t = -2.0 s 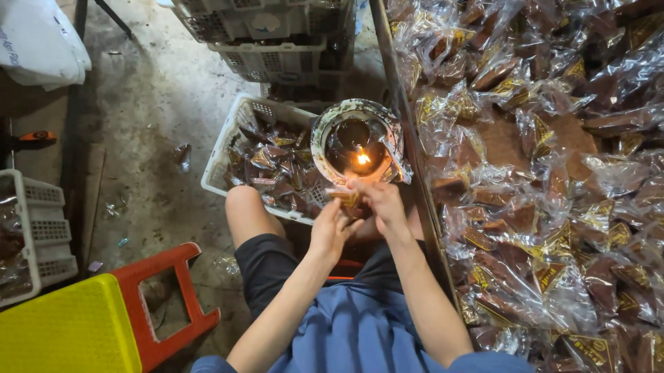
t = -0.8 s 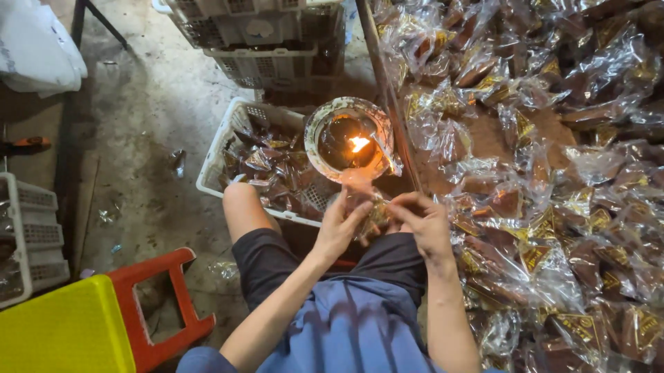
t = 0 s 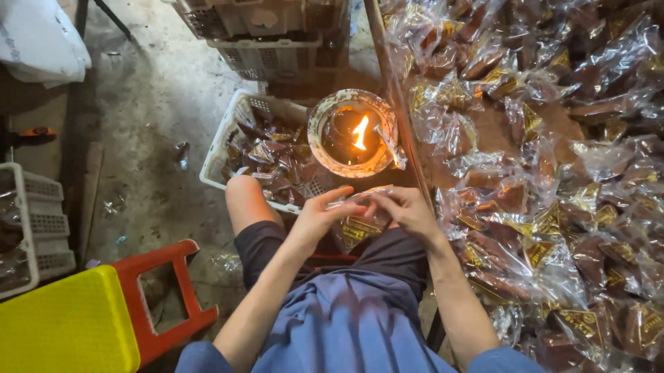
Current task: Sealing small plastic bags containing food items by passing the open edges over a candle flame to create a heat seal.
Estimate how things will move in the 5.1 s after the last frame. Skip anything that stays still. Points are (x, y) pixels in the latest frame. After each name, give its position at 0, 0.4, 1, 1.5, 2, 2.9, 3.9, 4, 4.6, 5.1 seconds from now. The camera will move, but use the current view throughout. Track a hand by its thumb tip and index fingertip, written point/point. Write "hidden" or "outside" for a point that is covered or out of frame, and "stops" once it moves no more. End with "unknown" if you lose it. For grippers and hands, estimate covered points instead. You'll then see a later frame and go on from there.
brown snack in clear bag: (360, 220) (360, 241) (345, 222) (346, 199) (340, 193) hidden hidden hidden hidden hidden
brown snack in clear bag: hidden hidden hidden hidden hidden (444, 144) (365, 214) (363, 211) (355, 201) (353, 203)
crumpled clear plastic bag: hidden hidden hidden hidden hidden hidden (489, 147) (533, 123) (531, 114) (531, 114)
left hand: (357, 208)/(352, 188) (362, 242)/(362, 243) (348, 217)/(343, 217) (338, 198)/(339, 203) (327, 182)/(334, 178) (330, 195)/(341, 191) (365, 211)/(360, 208) (363, 211)/(359, 207) (355, 202)/(348, 196) (357, 200)/(346, 199)
right hand: (371, 196)/(368, 212) (362, 218)/(359, 226) (368, 210)/(361, 208) (347, 184)/(339, 187) (343, 187)/(346, 187) (450, 141)/(460, 133) (475, 162)/(455, 162) (514, 160)/(465, 145) (379, 196)/(387, 193) (381, 191)/(378, 198)

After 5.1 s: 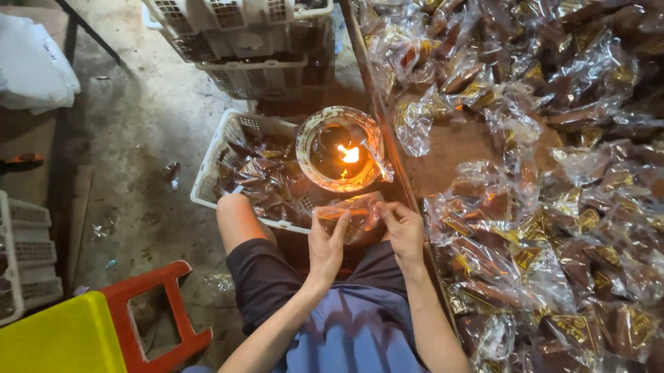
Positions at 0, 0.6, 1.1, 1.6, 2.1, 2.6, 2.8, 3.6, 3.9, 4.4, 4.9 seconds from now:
brown snack in clear bag: (349, 216) (351, 230) (356, 278) (344, 250) (338, 215) (342, 189) (327, 200) hidden hidden hidden hidden
brown snack in clear bag: hidden hidden hidden hidden hidden hidden hidden (478, 179) (405, 214) (351, 217) (349, 209)
left hand: (353, 213)/(342, 212) (351, 224)/(343, 200) (357, 275)/(349, 281) (348, 245)/(349, 242) (331, 206)/(334, 205) (333, 203)/(353, 216) (323, 199)/(331, 201) (318, 205)/(338, 210) (385, 233)/(375, 201) (340, 205)/(342, 194) (358, 206)/(346, 202)
right hand: (376, 204)/(374, 211) (377, 207)/(363, 208) (364, 247)/(355, 254) (368, 235)/(351, 235) (356, 206)/(348, 195) (343, 168)/(337, 175) (335, 195)/(332, 195) (458, 183)/(467, 179) (409, 202)/(400, 201) (345, 253)/(359, 256) (385, 209)/(385, 201)

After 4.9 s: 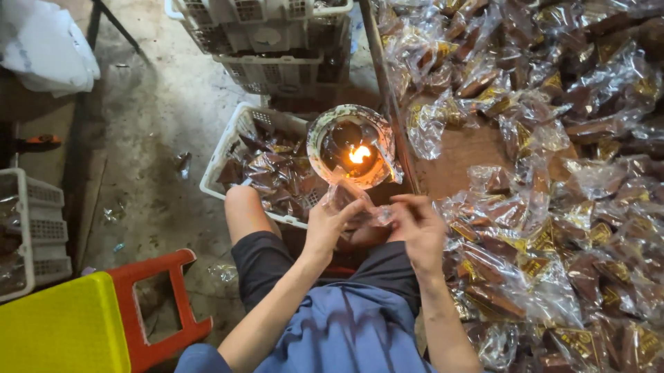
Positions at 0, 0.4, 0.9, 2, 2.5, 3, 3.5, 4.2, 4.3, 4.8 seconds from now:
brown snack in clear bag: (358, 204) (373, 201) (375, 192) (357, 201) (351, 201) (366, 220) (359, 254) (342, 209) (342, 203) (348, 185)
left hand: (367, 202)/(355, 197) (375, 215)/(357, 183) (371, 213)/(354, 196) (375, 205)/(363, 196) (352, 198)/(340, 183) (366, 218)/(362, 226) (356, 259)/(357, 263) (338, 199)/(337, 193) (334, 193)/(338, 193) (337, 190)/(344, 199)
right hand: (394, 206)/(394, 198) (386, 213)/(393, 211) (405, 209)/(400, 208) (387, 215)/(390, 208) (378, 230)/(366, 230) (400, 212)/(388, 204) (375, 226)/(365, 217) (365, 197)/(371, 192) (361, 200)/(356, 185) (353, 163)/(352, 170)

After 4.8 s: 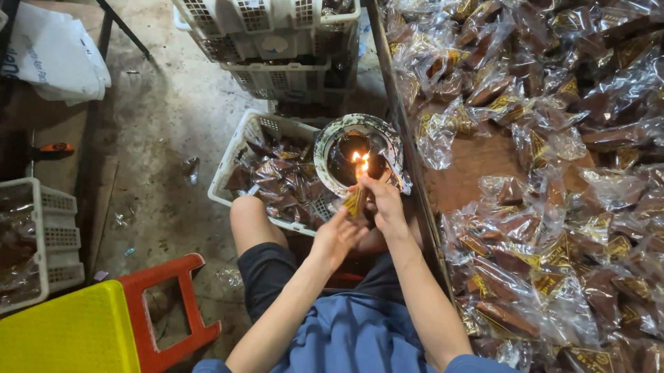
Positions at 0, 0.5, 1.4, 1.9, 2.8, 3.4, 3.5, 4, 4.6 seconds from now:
brown snack in clear bag: (355, 199) (301, 185) hidden hidden hidden hidden hidden hidden hidden
brown snack in clear bag: hidden hidden (408, 244) (372, 236) (384, 247) (364, 231) (351, 223) (358, 203) (295, 185)
left hand: (344, 204)/(351, 212) (303, 203)/(328, 204) (409, 269)/(401, 248) (385, 240)/(372, 222) (386, 257)/(386, 250) (363, 229)/(360, 217) (345, 213)/(349, 209) (344, 210)/(366, 224) (298, 209)/(322, 209)
right hand: (360, 176)/(359, 183) (419, 203)/(416, 196) (425, 218)/(429, 195) (399, 227)/(396, 224) (409, 223)/(413, 222) (384, 221)/(388, 225) (376, 223)/(375, 209) (362, 177)/(355, 186) (404, 204)/(403, 197)

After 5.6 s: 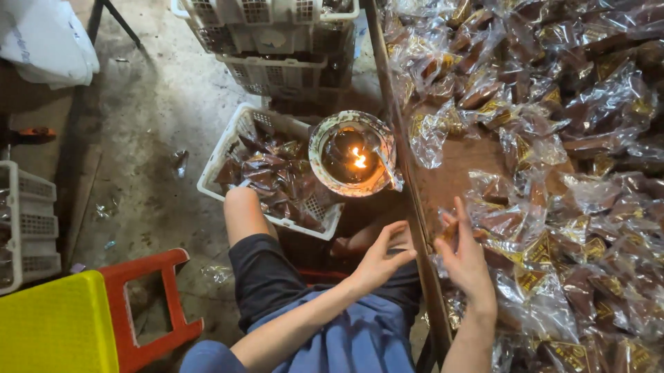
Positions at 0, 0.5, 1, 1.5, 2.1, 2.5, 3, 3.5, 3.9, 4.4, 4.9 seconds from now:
brown snack in clear bag: (448, 230) (385, 227) (376, 249) (370, 255) (353, 230) (351, 225) (359, 200) (349, 233) (305, 210) (306, 218) (306, 225)
left hand: (418, 253)/(407, 222) (384, 238)/(372, 225) (374, 237)/(379, 250) (367, 267)/(367, 265) (349, 218)/(350, 215) (347, 218)/(351, 224) (327, 187)/(337, 179) (348, 213)/(354, 221) (303, 223)/(306, 227) (322, 227)/(316, 210) (315, 235)/(311, 223)
right hand: (437, 244)/(457, 196) (427, 221)/(427, 214) (402, 223)/(387, 223) (398, 249)/(389, 232) (382, 224)/(378, 210) (355, 197)/(342, 209) (363, 184)/(354, 195) (340, 220)/(342, 194) (444, 222)/(440, 214) (456, 286)/(468, 267) (463, 350)/(480, 335)

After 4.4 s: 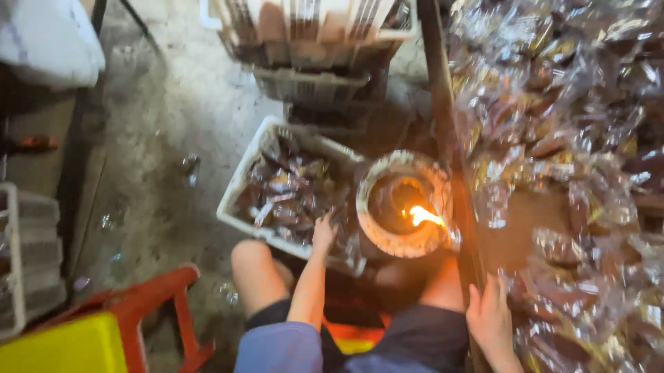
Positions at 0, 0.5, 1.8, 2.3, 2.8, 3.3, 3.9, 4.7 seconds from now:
brown snack in clear bag: (320, 218) (321, 225) (389, 270) (398, 264) (390, 226) (384, 207) (381, 228) hidden
left hand: (337, 227)/(331, 211) (330, 236)/(326, 223) (367, 265)/(375, 251) (382, 253)/(384, 237) (357, 221)/(364, 216) (372, 242)/(386, 247) (370, 208)/(378, 217) (383, 211)/(391, 205)
right hand: (472, 291)/(485, 272) (479, 357)/(498, 343) (424, 267)/(419, 247) (396, 242)/(385, 249) (388, 209)/(379, 217) (386, 180)/(380, 187) (371, 209)/(379, 183) (513, 156)/(512, 172)

